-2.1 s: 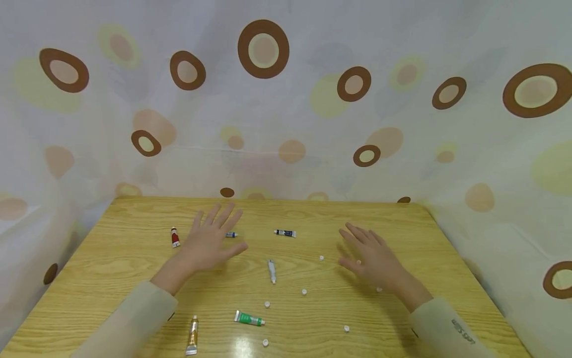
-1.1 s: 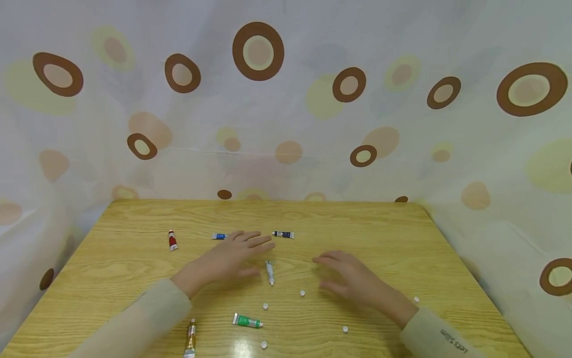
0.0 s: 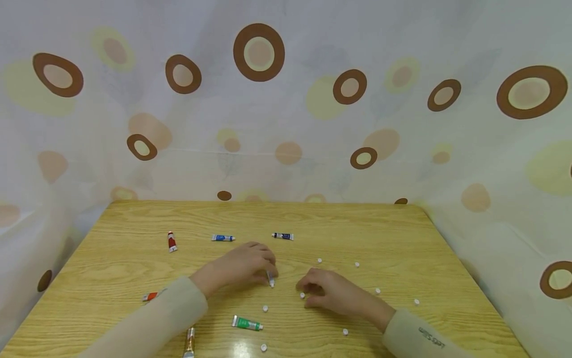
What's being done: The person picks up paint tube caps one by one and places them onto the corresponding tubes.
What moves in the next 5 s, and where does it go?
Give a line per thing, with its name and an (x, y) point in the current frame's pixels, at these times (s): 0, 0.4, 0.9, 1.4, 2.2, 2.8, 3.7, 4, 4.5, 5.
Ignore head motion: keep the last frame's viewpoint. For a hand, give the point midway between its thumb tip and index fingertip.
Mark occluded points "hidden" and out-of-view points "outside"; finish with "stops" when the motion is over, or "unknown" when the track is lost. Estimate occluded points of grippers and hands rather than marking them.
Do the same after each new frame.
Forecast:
white paint tube: (270, 276) (267, 279) (267, 278) (269, 271) (267, 266) (267, 261) (271, 261) (275, 261) (282, 262) (283, 263)
small white cap: (302, 295) (303, 296) (305, 292) (308, 284) (308, 276) (307, 269) (303, 265) (301, 260) stops
left hand: (280, 276) (278, 279) (279, 278) (280, 271) (278, 265) (278, 260) (282, 260) (286, 260) (293, 261) (295, 262)
right hand: (306, 292) (306, 294) (308, 291) (310, 282) (311, 274) (310, 267) (307, 264) (306, 259) stops

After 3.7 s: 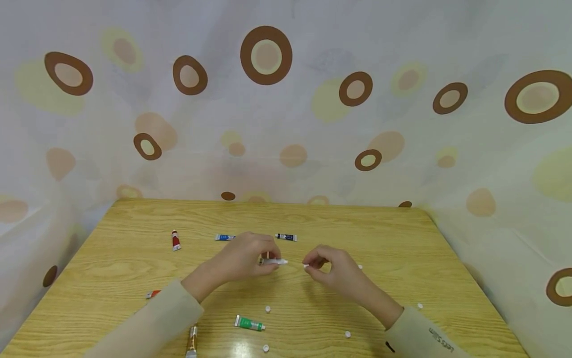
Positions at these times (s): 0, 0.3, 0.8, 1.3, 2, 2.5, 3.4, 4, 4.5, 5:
white paint tube: (274, 262) (279, 261) (286, 263) (287, 264) (286, 264) (283, 268) (286, 270) stops
left hand: (285, 260) (290, 260) (297, 261) (298, 263) (297, 264) (295, 267) (298, 269) stops

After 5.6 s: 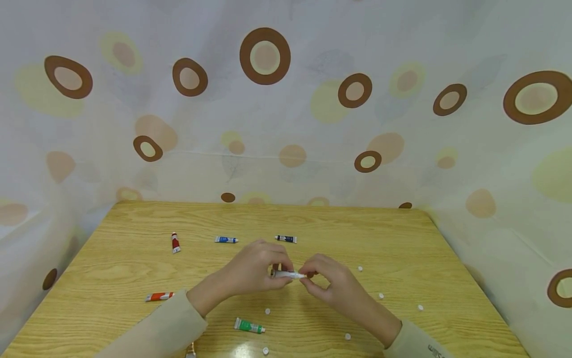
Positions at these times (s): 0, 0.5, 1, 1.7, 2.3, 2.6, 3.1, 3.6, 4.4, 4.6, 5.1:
white paint tube: (287, 274) (287, 275) (288, 276) (289, 277) (288, 273) (289, 273) (289, 269) (285, 264) (278, 257) (279, 257) (285, 256)
small white cap: (302, 275) (302, 276) (305, 278) (304, 278) (304, 275) (304, 275) (304, 270) (299, 266) (290, 258) stops
left hand: (298, 274) (299, 275) (300, 276) (301, 276) (300, 272) (300, 273) (301, 267) (297, 263) (290, 256) (290, 255) (295, 255)
right hand: (306, 275) (307, 275) (311, 275) (309, 276) (310, 274) (309, 274) (308, 269) (316, 263) (323, 256) stops

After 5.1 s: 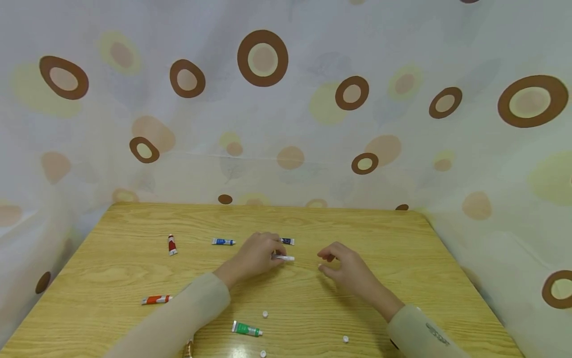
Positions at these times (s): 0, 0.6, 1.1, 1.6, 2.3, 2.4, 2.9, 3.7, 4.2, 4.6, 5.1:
small white cap: (320, 265) (320, 265) (320, 266) (320, 267) (321, 258) (322, 257) (325, 251) (326, 251) (328, 250) stops
left hand: (292, 257) (296, 256) (298, 255) (297, 255) (297, 243) (297, 242) (293, 237) (292, 241) (289, 239) (292, 232) (291, 235)
right hand: (324, 260) (323, 264) (323, 265) (324, 266) (326, 258) (326, 256) (328, 251) (328, 249) (331, 248) stops

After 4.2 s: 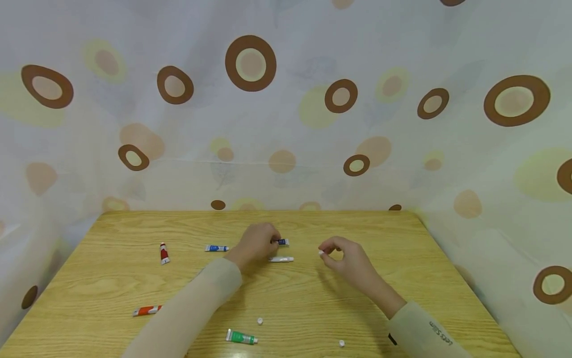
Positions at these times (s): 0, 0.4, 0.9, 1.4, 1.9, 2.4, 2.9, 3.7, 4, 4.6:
dark navy paint tube: (281, 242) (279, 236) (278, 239) (275, 243) (276, 241) (275, 243) (274, 252) (281, 258) (282, 259) (281, 263)
small white cap: (321, 253) (322, 250) (322, 250) (319, 252) (315, 254) (312, 255) (309, 258) (303, 262) stops
left hand: (283, 243) (286, 235) (285, 239) (282, 243) (283, 242) (284, 242) (287, 249) (293, 255) (293, 257) (296, 261)
right hand: (325, 251) (325, 249) (325, 248) (321, 251) (318, 253) (316, 253) (312, 255) (307, 260) stops

